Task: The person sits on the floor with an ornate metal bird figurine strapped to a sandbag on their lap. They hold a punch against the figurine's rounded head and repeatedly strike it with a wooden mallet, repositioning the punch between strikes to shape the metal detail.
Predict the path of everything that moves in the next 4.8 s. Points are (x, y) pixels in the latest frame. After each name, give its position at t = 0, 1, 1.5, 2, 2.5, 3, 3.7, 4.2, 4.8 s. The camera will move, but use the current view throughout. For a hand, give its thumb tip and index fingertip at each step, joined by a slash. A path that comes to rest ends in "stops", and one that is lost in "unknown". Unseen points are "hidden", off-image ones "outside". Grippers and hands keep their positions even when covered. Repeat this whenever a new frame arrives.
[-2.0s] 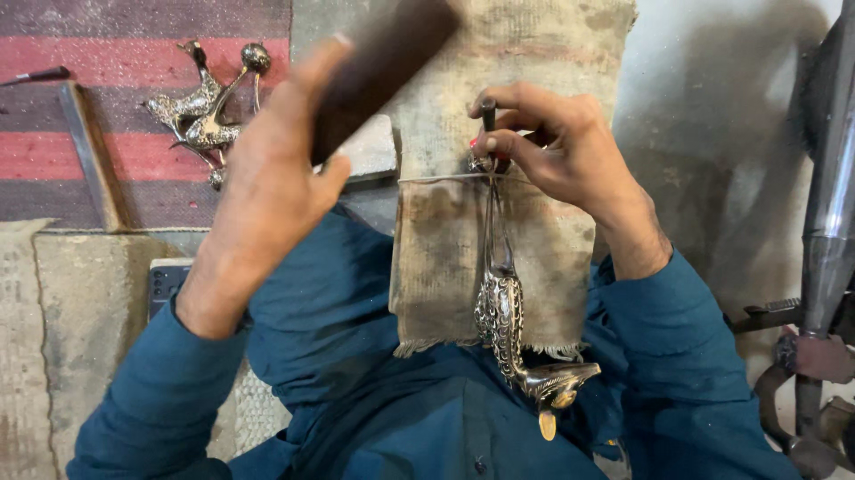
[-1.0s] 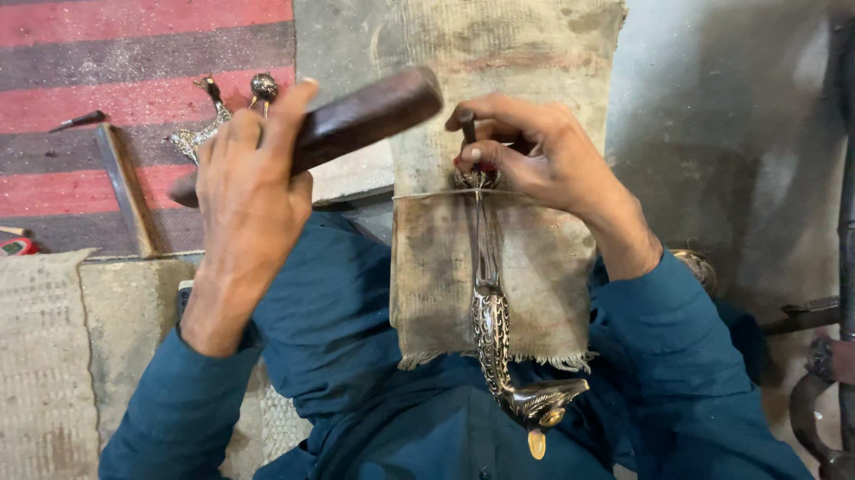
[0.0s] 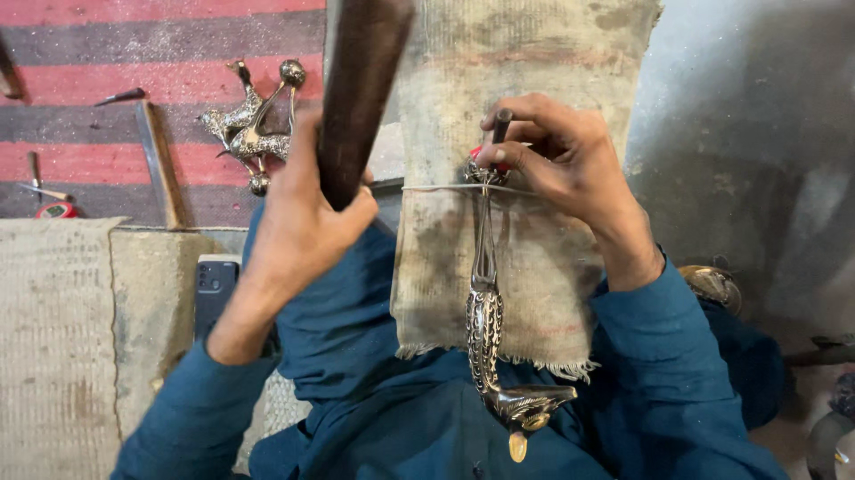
dark wooden mallet: (358, 93) (393, 106) (365, 70) (355, 187) (387, 137) (383, 105) (351, 99) (349, 359) hidden
small metal punch: (498, 137) (498, 141) (497, 139) (561, 123) (521, 143) (516, 147) (519, 149) (636, 260) (548, 355)
ornate metal figurine: (484, 317) (484, 317) (484, 317) (484, 317) (484, 317) (484, 317) (484, 317) (484, 317) (457, 344)
left hand: (364, 190)/(340, 123) (336, 155)/(356, 62) (342, 140)/(347, 36) (339, 244)/(338, 182) (337, 191)/(365, 96) (346, 99)/(422, 31) (309, 123)/(360, 42) (330, 403)/(338, 349) (415, 343)/(449, 305)
right hand: (496, 149)/(493, 119) (496, 150)/(491, 123) (498, 153)/(491, 121) (556, 123)/(561, 95) (513, 148)/(519, 126) (514, 152)/(513, 124) (520, 148)/(516, 125) (636, 257)/(613, 248) (460, 395)/(478, 311)

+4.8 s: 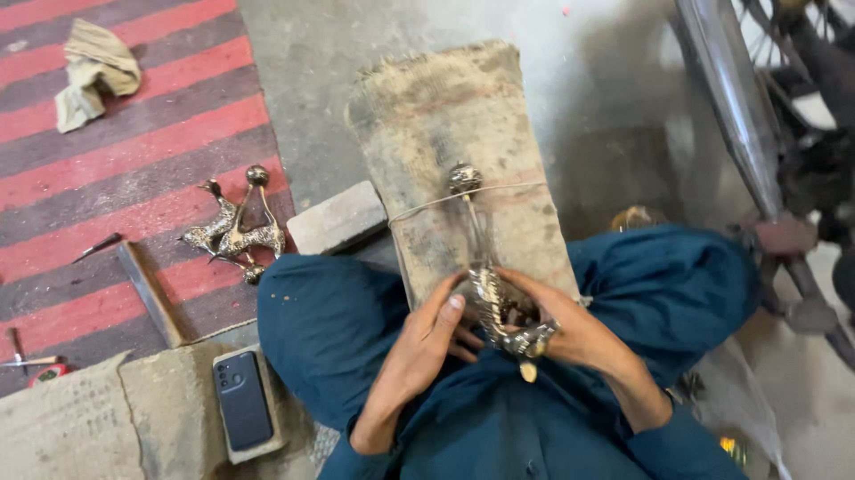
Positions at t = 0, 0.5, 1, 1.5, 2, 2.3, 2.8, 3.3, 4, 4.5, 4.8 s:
dark wooden mallet: hidden hidden (395, 396) (401, 364) (326, 302) (359, 264) (376, 198) (361, 213) (401, 185) (414, 183) (394, 208)
small metal punch: (552, 282) (532, 356) (602, 325) (549, 228) (486, 229) (488, 230) (488, 230) (489, 230) stops
ornate metal figurine: (486, 293) (490, 347) (516, 335) stops
left hand: (458, 296)/(468, 272) (498, 379)/(484, 322) (491, 362)/(480, 339) (409, 391)/(385, 358) (341, 354)/(314, 318) (369, 310)/(345, 263) (372, 253)/(363, 181) (351, 225)/(375, 182) (386, 241)/(382, 164) (385, 241)/(391, 168) (376, 231)/(401, 174)
right hand: (504, 333)/(490, 270) (514, 361)/(508, 320) (585, 318)/(581, 310) (546, 229)/(550, 212) (482, 238)/(483, 218) (485, 237)/(485, 217) (485, 237)/(486, 214) (485, 238)/(486, 212) (494, 236)/(497, 218) (492, 240)/(494, 215) (491, 237)/(486, 216)

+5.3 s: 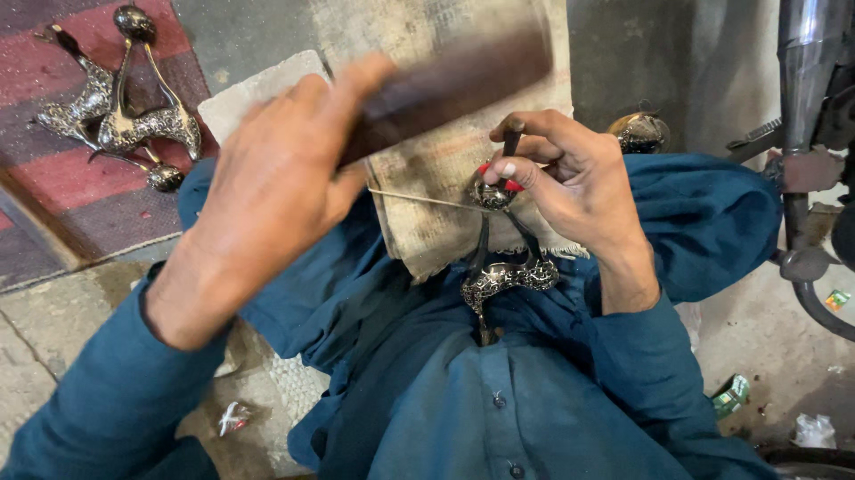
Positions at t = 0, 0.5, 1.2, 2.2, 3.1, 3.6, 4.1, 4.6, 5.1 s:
dark wooden mallet: (414, 104) (404, 106) (409, 88) (368, 85) (326, 187) (326, 187) (326, 187) (348, 178) (399, 149)
small metal punch: (509, 149) (504, 149) (499, 146) (520, 131) (584, 315) (623, 219) (554, 152) (531, 166) (585, 135)
ornate metal figurine: (505, 276) (505, 276) (505, 276) (505, 276) (521, 289) (530, 277) (536, 278) (517, 281) (517, 281)
left hand: (362, 166)/(382, 62) (354, 164)/(382, 62) (356, 159)/(380, 46) (314, 147)/(332, 48) (495, 318)/(492, 253) (510, 280)/(524, 249) (503, 279)/(508, 253) (357, 226)/(329, 187) (406, 212)/(372, 163)
right hand: (503, 165)/(504, 131) (501, 166)/(493, 131) (500, 161)/(488, 131) (514, 149)/(503, 120) (582, 325)/(571, 305) (608, 237)/(609, 213) (548, 162)/(549, 135) (527, 179)/(525, 152) (576, 135)/(593, 110)

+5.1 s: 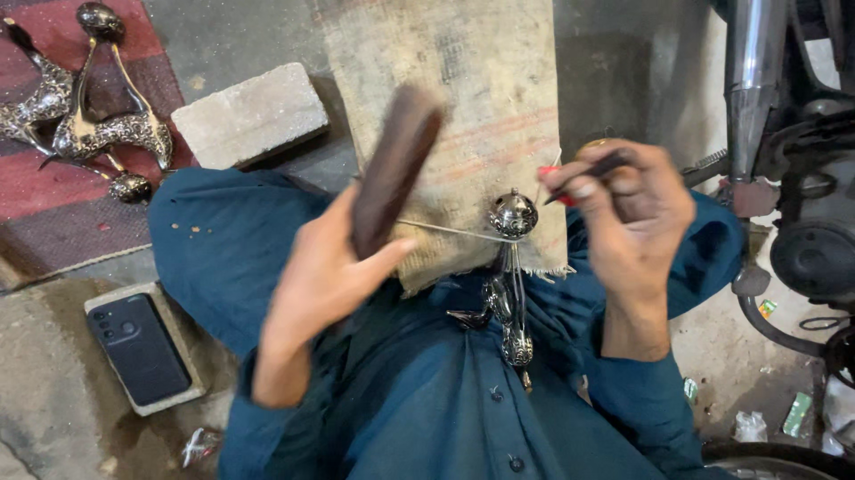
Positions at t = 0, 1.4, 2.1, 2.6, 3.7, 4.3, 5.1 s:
dark wooden mallet: (393, 173) (423, 167) (381, 193) (385, 185) (394, 162) (410, 154) (400, 163)
small metal punch: (583, 177) (510, 192) (507, 195) (508, 192) (514, 186) stops
left hand: (410, 241)/(374, 191) (437, 241)/(402, 193) (343, 253)/(356, 164) (355, 231)/(374, 141) (358, 197)/(383, 124) (371, 201)/(391, 124) (370, 201)/(402, 122)
right hand: (575, 176)/(590, 155) (505, 205)/(507, 176) (503, 200)/(513, 174) (505, 200)/(508, 172) (509, 197)/(508, 162) (509, 200)/(508, 177) (512, 204)/(504, 173)

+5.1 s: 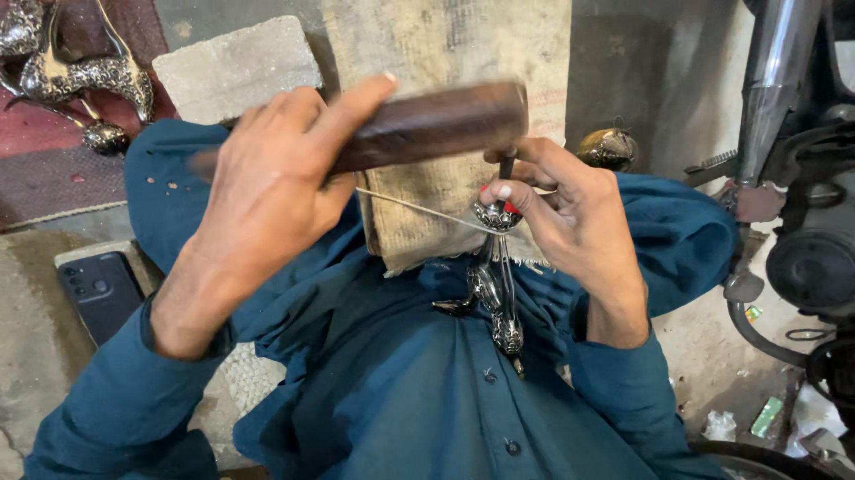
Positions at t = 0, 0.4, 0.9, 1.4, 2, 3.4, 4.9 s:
dark wooden mallet: (387, 133) (376, 142) (368, 103) (419, 132) (438, 109) (411, 102) (413, 105)
left hand: (347, 170)/(382, 84) (340, 180)/(374, 91) (363, 199)/(343, 108) (351, 186)/(402, 88) (362, 173)/(402, 88) (345, 154)/(398, 59) (351, 148)/(398, 52)
right hand: (500, 186)/(494, 152) (502, 188)/(501, 146) (505, 186)/(516, 155) (504, 189)/(515, 155) (503, 189)/(507, 154) (509, 188)/(506, 148) (503, 184)/(496, 161)

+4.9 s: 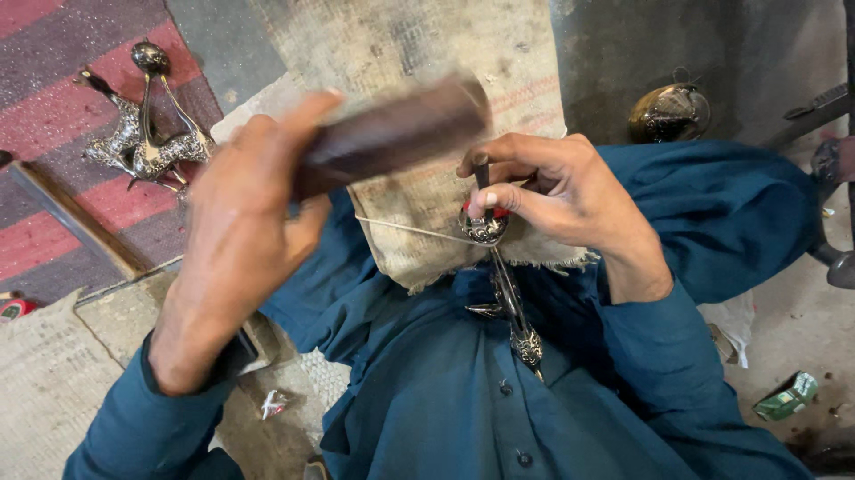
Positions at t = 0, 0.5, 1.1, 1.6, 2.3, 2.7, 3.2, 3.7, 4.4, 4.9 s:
dark wooden mallet: (367, 144) (364, 129) (371, 140) (376, 144) (359, 137) (342, 209) (524, 370) (512, 347) (408, 271) (349, 229)
small metal punch: (482, 180) (481, 178) (481, 177) (484, 177) (489, 173) (619, 206) (542, 275) (586, 281) (518, 220) (479, 206)
ornate metal figurine: (509, 301) (509, 301) (509, 301) (509, 301) (509, 301) (509, 301) (500, 288) (523, 290) (492, 290) (492, 290)
left hand: (323, 193)/(332, 105) (323, 193)/(337, 98) (330, 188)/(347, 99) (338, 188)/(348, 92) (317, 179)/(341, 91) (352, 265)/(338, 220) (500, 389)/(506, 349) (491, 365)/(505, 322) (421, 311)/(393, 278) (345, 284)/(297, 218)
right hand: (482, 197)/(470, 176) (484, 199)/(464, 167) (486, 196)/(461, 161) (492, 193)/(465, 156) (493, 191)/(474, 167) (604, 219)/(598, 206) (529, 289)/(516, 277) (587, 316)/(585, 282) (509, 227)/(515, 198) (476, 208)/(476, 187)

